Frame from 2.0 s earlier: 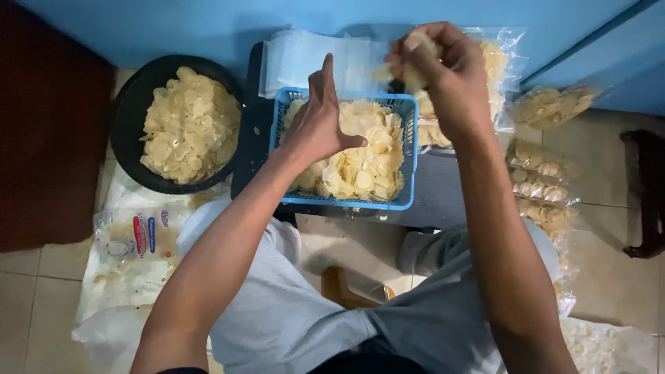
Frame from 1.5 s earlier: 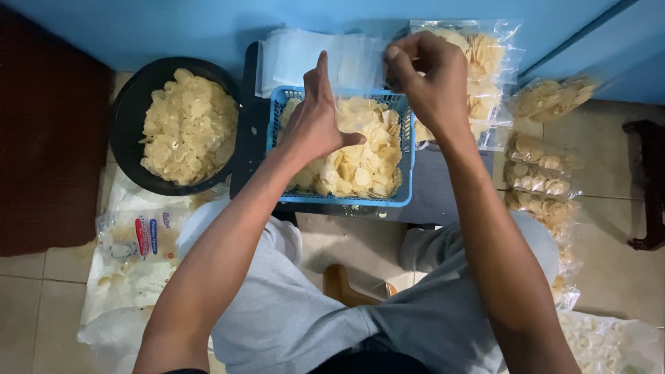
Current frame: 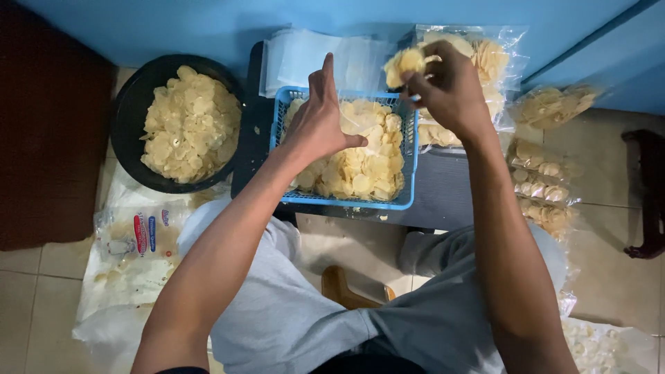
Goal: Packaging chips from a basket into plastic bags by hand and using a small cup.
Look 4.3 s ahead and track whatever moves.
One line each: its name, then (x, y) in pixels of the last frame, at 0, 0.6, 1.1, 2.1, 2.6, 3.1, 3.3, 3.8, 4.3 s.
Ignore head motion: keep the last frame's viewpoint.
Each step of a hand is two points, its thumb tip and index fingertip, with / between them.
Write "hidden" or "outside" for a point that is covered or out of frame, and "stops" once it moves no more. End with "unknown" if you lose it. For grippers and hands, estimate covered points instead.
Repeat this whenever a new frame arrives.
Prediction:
clear plastic zip bag: (351, 109) (353, 108) (354, 108) (348, 97) (352, 97) (371, 96) (363, 88) (354, 88) (353, 96)
handful of yellow chips: (405, 66) (395, 48) (388, 58) hidden hidden hidden hidden hidden hidden
left hand: (364, 141)/(326, 55) (366, 146)/(327, 59) (364, 147)/(327, 55) (360, 134)/(315, 45) (366, 131)/(320, 49) (380, 132)/(342, 46) (377, 125)/(331, 38) (370, 124)/(323, 39) (365, 126)/(328, 45)
right hand: (407, 75)/(416, 55) (387, 61)/(387, 61) (378, 70)/(406, 86) (386, 129)/(392, 121) unknown

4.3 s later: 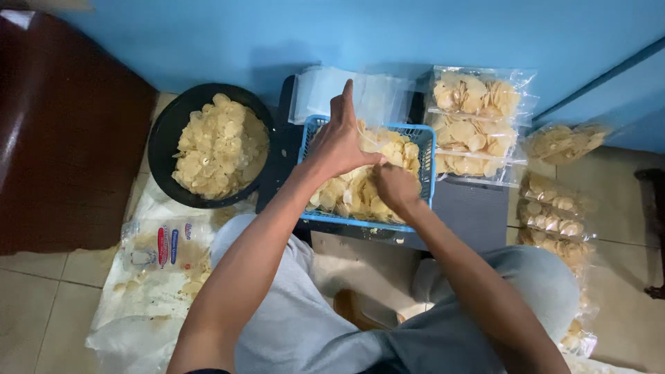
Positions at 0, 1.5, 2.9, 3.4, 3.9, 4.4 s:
clear plastic zip bag: (371, 127) (380, 128) (373, 122) (354, 103) (350, 117) (386, 123)
left hand: (382, 154)/(351, 81) (386, 163)/(363, 83) (379, 117)/(343, 65) (319, 69)/(343, 62) (401, 129)/(315, 59) (398, 153)/(366, 71)
right hand: (381, 180)/(383, 179) (406, 113)/(407, 95) (407, 166)/(416, 117) (391, 141)/(394, 138) (379, 147)/(385, 158) (422, 118)/(417, 103)

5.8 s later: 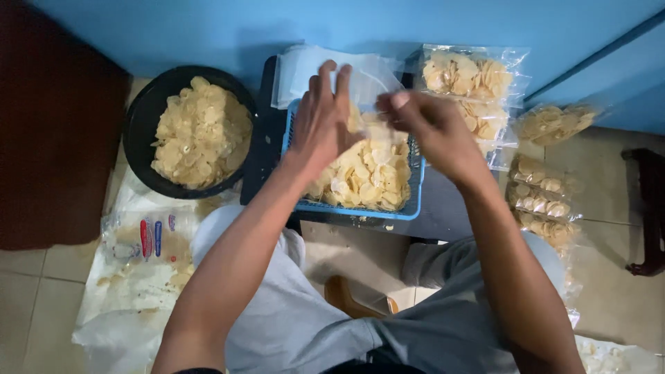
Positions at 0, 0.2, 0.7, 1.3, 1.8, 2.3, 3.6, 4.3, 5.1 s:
clear plastic zip bag: (366, 112) (325, 80) (331, 88) (338, 91) (351, 111) (354, 125) (357, 129) stops
handful of yellow chips: hidden hidden hidden hidden hidden hidden (382, 93) (377, 106) hidden
left hand: (378, 134)/(345, 64) (340, 107)/(298, 40) (346, 109)/(300, 47) (349, 116)/(309, 49) (346, 140)/(329, 73) (344, 154)/(336, 88) (347, 162)/(339, 95) stops
right hand: (397, 100)/(382, 107) (363, 153)/(357, 133) (330, 184)/(334, 148) (366, 158)/(378, 119) (378, 161)/(385, 134) (386, 136)/(381, 129) (387, 102)/(387, 85) (385, 111)/(385, 98) (390, 110)/(381, 107)

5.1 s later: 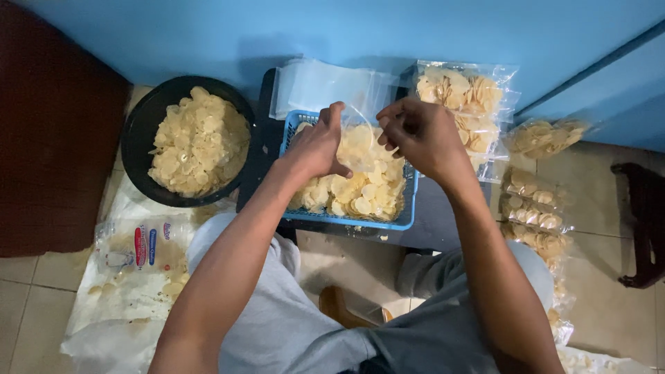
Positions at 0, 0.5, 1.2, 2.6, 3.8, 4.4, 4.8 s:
clear plastic zip bag: (359, 141) (346, 110) (354, 117) (357, 142) (352, 119) (352, 123) (359, 132)
handful of yellow chips: hidden hidden hidden hidden hidden (398, 138) (402, 91)
left hand: (346, 173)/(340, 109) (357, 130)/(318, 76) (362, 135)/(327, 84) (351, 168)/(337, 109) (359, 140)/(328, 90) (357, 146)/(327, 92) (358, 157)/(332, 97)
right hand: (391, 125)/(382, 121) (397, 160)/(402, 160) (373, 195)/(370, 167) (380, 119)/(380, 116) (389, 176)/(395, 179) (398, 142)/(399, 134) (399, 98)/(405, 78)

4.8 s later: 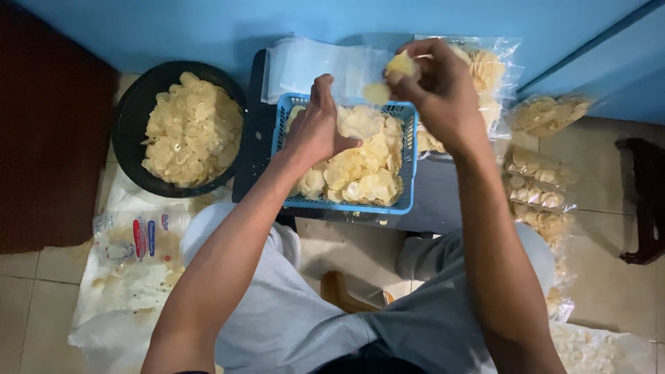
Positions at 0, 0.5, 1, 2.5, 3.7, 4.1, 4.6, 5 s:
clear plastic zip bag: (356, 116) (357, 118) (353, 110) (348, 107) (355, 116) (339, 94) (344, 99) (347, 108)
handful of yellow chips: (399, 70) (371, 81) hidden hidden hidden hidden hidden hidden
left hand: (356, 142)/(328, 80) (355, 143)/(328, 81) (354, 137)/(323, 77) (348, 137)/(323, 76) (360, 150)/(329, 78) (357, 125)/(314, 70) (351, 123)/(318, 71) (350, 130)/(322, 73)
right hand: (395, 78)/(402, 56) (370, 92)/(382, 83) (382, 84)/(384, 84) (385, 153)/(387, 150) (379, 85)/(373, 68) (407, 92)/(403, 91) (396, 131)/(391, 122) (397, 133)/(391, 125)

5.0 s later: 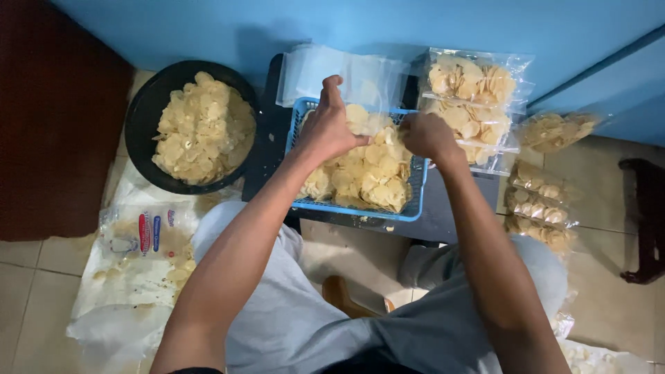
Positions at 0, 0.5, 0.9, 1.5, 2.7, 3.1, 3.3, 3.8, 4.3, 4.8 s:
clear plastic zip bag: (363, 114) (366, 119) (375, 129) (376, 128) (371, 126) (374, 124) (378, 128) (386, 133) (380, 116) (386, 92)
left hand: (365, 136)/(340, 79) (365, 139)/(343, 84) (366, 158)/(354, 91) (369, 158)/(356, 94) (366, 148)/(353, 89) (367, 153)/(355, 89) (372, 160)/(362, 91) (385, 158)/(372, 94) (395, 143)/(362, 72) (377, 142)/(348, 72)
right hand: (408, 140)/(402, 133) (399, 155)/(401, 157) (418, 95)/(419, 89) (407, 97)/(415, 95) (391, 187)/(395, 172) (421, 108)/(426, 98) (416, 99)/(424, 84) (394, 104)/(400, 100) (403, 127)/(401, 122) (444, 95)/(439, 87)

